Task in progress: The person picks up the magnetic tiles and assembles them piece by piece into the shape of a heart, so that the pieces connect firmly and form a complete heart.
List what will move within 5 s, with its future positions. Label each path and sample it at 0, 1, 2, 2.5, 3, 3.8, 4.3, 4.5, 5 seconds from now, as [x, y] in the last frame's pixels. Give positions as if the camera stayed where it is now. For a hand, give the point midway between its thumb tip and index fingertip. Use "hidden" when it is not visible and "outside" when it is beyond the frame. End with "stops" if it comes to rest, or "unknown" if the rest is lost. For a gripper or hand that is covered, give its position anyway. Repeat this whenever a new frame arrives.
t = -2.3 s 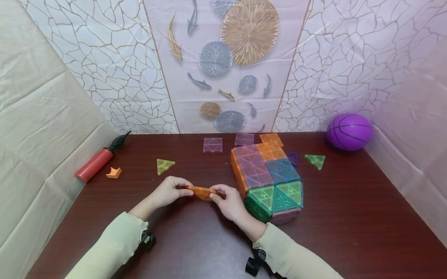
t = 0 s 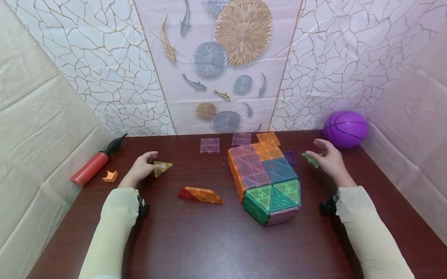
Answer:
yellow triangle tile: [161, 167] [161, 166] [160, 166] [167, 156] [207, 165] [234, 184] [232, 187] [231, 188] [230, 190]
light green triangle tile: [311, 159] [312, 159] [317, 159] [310, 150] [281, 159] [252, 183] [250, 184] [249, 186] [248, 189]
left hand: [167, 158] [168, 164] [167, 165] [177, 154] [215, 163] [243, 181] [242, 185] [243, 185] [241, 191]
right hand: [315, 145] [315, 154] [320, 154] [310, 146] [278, 153] [248, 177] [247, 181] [247, 182] [245, 188]

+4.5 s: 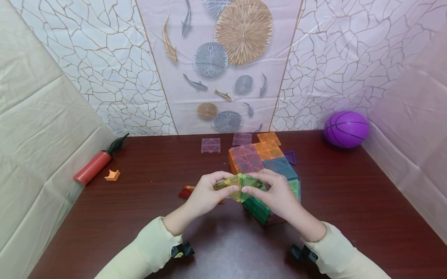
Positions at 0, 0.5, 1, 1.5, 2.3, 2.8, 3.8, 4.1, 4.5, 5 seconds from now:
yellow triangle tile: [231, 187] [230, 188] [229, 193] [230, 193] [210, 183] [208, 183] [209, 183] [213, 184] [218, 186] [220, 190]
light green triangle tile: [249, 184] [247, 188] [246, 192] [246, 191] [225, 180] [224, 179] [225, 178] [229, 177] [233, 175] [235, 177]
dark purple triangle tile: [290, 157] [290, 157] [290, 157] [290, 157] [290, 157] [291, 155] [303, 145] [291, 150] [267, 167] [254, 176]
left hand: [243, 184] [242, 190] [245, 198] [245, 197] [225, 183] [223, 182] [224, 182] [227, 182] [232, 180] [234, 183]
right hand: [248, 181] [246, 187] [244, 193] [244, 191] [289, 142] [292, 152] [302, 146] [287, 152] [264, 170] [251, 178]

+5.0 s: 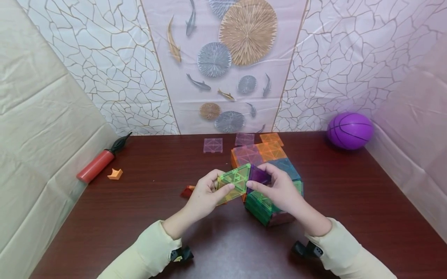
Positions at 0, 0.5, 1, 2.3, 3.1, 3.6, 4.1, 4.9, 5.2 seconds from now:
yellow triangle tile: [223, 190] [208, 204] [194, 213] [190, 215] stops
light green triangle tile: [239, 177] [224, 197] [207, 215] [204, 217] stops
dark purple triangle tile: [257, 177] [239, 203] [217, 222] [221, 223] stops
large multicolored magnetic tile structure: [267, 198] [267, 198] [267, 198] [267, 198] [267, 198] [269, 180] [270, 180] [312, 174] [322, 173]
left hand: [237, 183] [221, 201] [204, 217] [208, 208] [246, 178] [253, 181] [258, 182] [300, 172] [309, 171]
right hand: [253, 179] [238, 200] [222, 219] [227, 210] [279, 165] [288, 167] [290, 169] [332, 166] [343, 166]

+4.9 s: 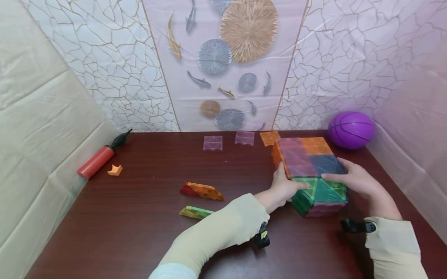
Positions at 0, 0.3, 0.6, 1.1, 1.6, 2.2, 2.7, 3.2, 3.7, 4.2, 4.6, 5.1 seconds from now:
large multicolored magnetic tile structure: [311, 173] [321, 171] [325, 171] stops
orange square tile: [270, 138] [270, 138] [270, 138] [270, 138] [270, 138] [270, 138] [266, 136] [266, 141] [260, 154] [260, 160] [258, 160] [253, 164]
left hand: [299, 171] [309, 169] [314, 169] [313, 167] [270, 154] [211, 173] [197, 178] [199, 184] [202, 187] [204, 188] [206, 189] [208, 188]
right hand: [332, 165] [343, 165] [348, 163] [346, 155] [311, 120] [282, 116] [271, 135] [266, 144] [264, 154] [265, 156] [262, 158] [256, 160]

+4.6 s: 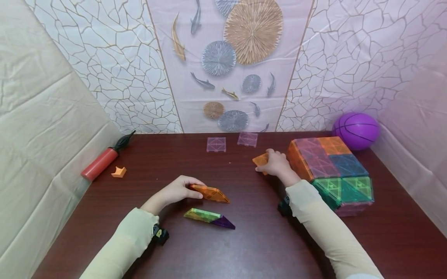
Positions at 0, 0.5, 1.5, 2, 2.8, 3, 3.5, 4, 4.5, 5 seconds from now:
orange and red trapezoid tile strip: [208, 193] [210, 193] [216, 183] stops
yellow triangle tile: [193, 214] [193, 214] [193, 214] [193, 214] [193, 214] [193, 214] [194, 212] [197, 207] [201, 199] [202, 201]
light green triangle tile: [207, 216] [207, 216] [207, 216] [207, 216] [207, 216] [207, 216] [208, 216] [212, 211] [215, 202] [216, 204]
dark purple triangle tile: [223, 222] [223, 222] [223, 222] [223, 222] [223, 222] [223, 222] [223, 222] [224, 217] [227, 208] [226, 209]
orange square tile: [263, 162] [257, 166] [240, 188] [236, 192] stops
left hand: [210, 192] [212, 190] [219, 182] [220, 180] [206, 172] [202, 182] [212, 212] [216, 213] [219, 205] [221, 206]
right hand: [266, 159] [260, 162] [241, 184] [237, 188] [237, 189] stops

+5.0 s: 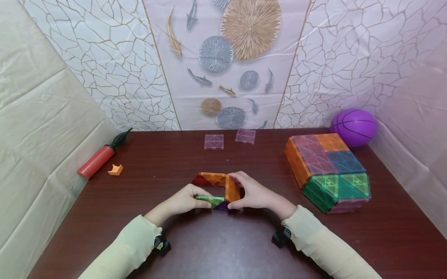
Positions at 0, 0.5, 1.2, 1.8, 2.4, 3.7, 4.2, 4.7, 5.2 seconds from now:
orange and red trapezoid tile strip: [212, 179] [230, 180] [249, 181] [249, 181] [249, 181] [249, 181] [249, 181] hidden hidden
yellow triangle tile: [199, 198] [214, 201] [235, 206] stops
light green triangle tile: [214, 201] [230, 203] [250, 205] stops
dark purple triangle tile: [223, 206] [241, 208] [263, 209] stops
orange square tile: [233, 190] [250, 191] [271, 193] stops
pink square tile: [214, 141] [214, 141] [214, 141] [215, 141] [215, 155] [230, 160] [250, 181] [253, 187] [253, 188]
left hand: [219, 203] [231, 205] [233, 167] [222, 145] [218, 159] [234, 162] [255, 182] [259, 189] [259, 190]
right hand: [233, 189] [250, 190] [270, 191] stops

